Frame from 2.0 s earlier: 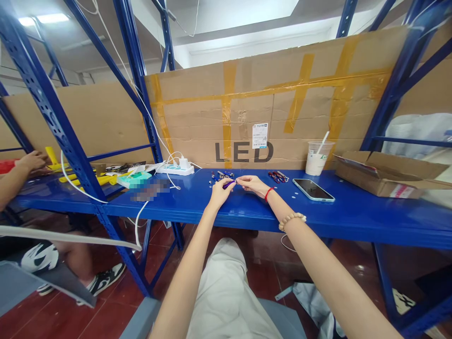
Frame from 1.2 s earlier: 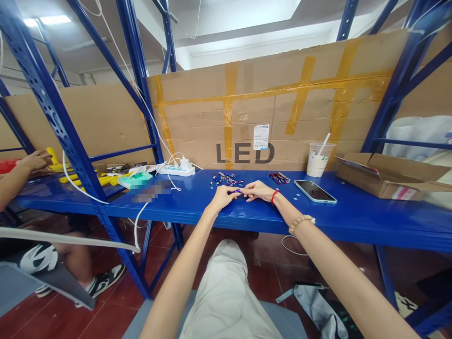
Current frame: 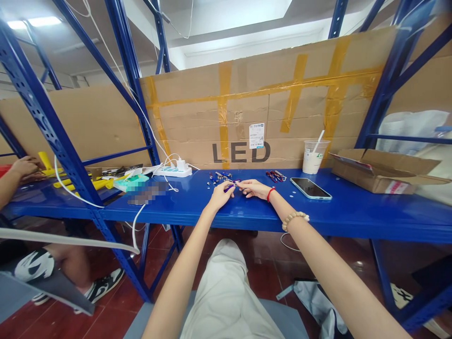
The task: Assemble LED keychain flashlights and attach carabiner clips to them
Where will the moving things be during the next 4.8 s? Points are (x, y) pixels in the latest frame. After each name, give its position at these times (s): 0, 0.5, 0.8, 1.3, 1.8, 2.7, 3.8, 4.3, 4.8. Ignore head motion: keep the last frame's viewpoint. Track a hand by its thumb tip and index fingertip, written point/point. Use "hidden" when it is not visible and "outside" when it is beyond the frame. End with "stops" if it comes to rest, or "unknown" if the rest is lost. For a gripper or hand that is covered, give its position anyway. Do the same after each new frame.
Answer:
purple LED keychain flashlight: (229, 187) (229, 187) (229, 187) (228, 188) (229, 189) (231, 190) (213, 181) (215, 181) (217, 181)
left hand: (235, 187)/(236, 185) (234, 187)/(236, 185) (235, 187)/(236, 185) (234, 187)/(235, 186) (236, 190)/(238, 188) (237, 191)/(238, 186) (216, 176)/(215, 177) (209, 174)/(216, 178) (222, 177)/(223, 181)
right hand: (236, 184)/(236, 187) (236, 184)/(236, 187) (236, 185)/(236, 187) (236, 186)/(234, 186) (234, 188)/(236, 191) (234, 187)/(236, 191) (244, 180)/(245, 182) (238, 188)/(235, 184) (233, 189)/(230, 184)

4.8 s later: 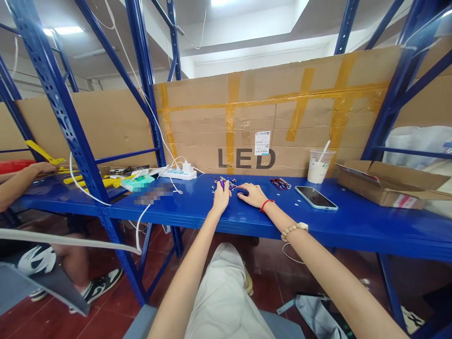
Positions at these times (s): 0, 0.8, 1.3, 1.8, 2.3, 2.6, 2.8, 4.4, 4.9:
left hand: (228, 181)/(228, 185) (233, 185)/(233, 189) (232, 185)/(231, 189) (224, 184)/(227, 191) (221, 181)/(225, 192) (223, 184)/(223, 189) (223, 189)/(222, 189) (225, 188)/(225, 190) unknown
right hand: (238, 194)/(235, 189) (229, 196)/(228, 190) (230, 196)/(227, 190) (230, 195)/(227, 193) (230, 197)/(232, 198) (230, 197)/(233, 199) (231, 196)/(233, 199) (235, 192)/(235, 190) (237, 192)/(238, 191)

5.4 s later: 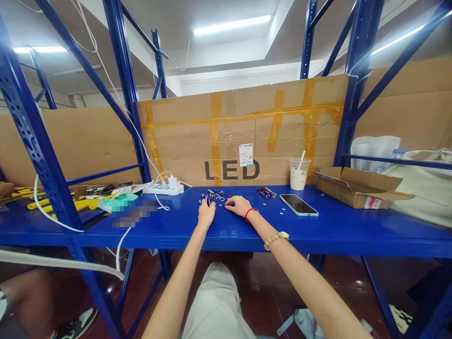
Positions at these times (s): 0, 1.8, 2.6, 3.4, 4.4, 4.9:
small metal carabiner clip: (229, 202) (223, 206) (221, 208) (225, 198) (223, 200) (221, 202)
right hand: (225, 204)/(226, 204) (218, 211)/(218, 207) (216, 211)/(218, 215) (223, 197)/(224, 204) (219, 201)/(219, 204) (218, 202)/(223, 209)

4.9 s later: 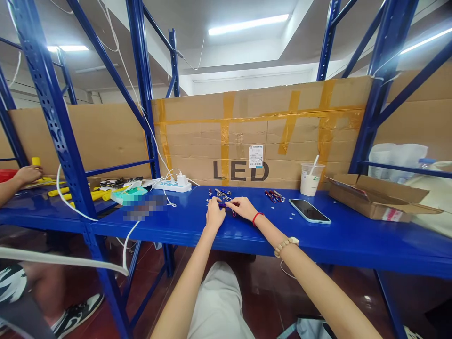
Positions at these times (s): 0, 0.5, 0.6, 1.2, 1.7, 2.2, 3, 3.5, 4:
purple LED keychain flashlight: (222, 204) (255, 193) (263, 191) (263, 195) (261, 194) hidden hidden hidden hidden
left hand: (222, 207)/(221, 201) (222, 205)/(220, 200) (222, 205)/(220, 200) (222, 205)/(221, 201) (224, 204)/(222, 200) (231, 204)/(232, 200) (246, 199)/(245, 199) (241, 197)/(241, 198) (276, 242)/(284, 214)

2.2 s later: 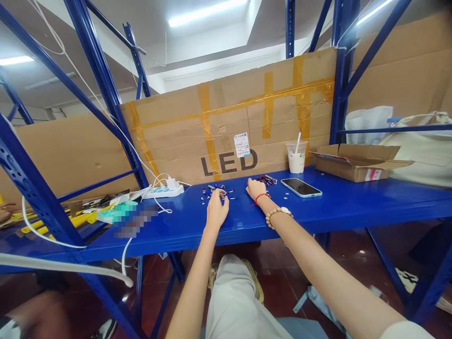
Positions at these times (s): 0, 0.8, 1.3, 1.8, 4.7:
left hand: (225, 197)/(226, 193) (239, 189)/(238, 190) (234, 188)/(234, 189) (275, 224)/(278, 196) (240, 196)/(241, 198)
right hand: (245, 186)/(248, 183) (222, 192)/(222, 187) unknown

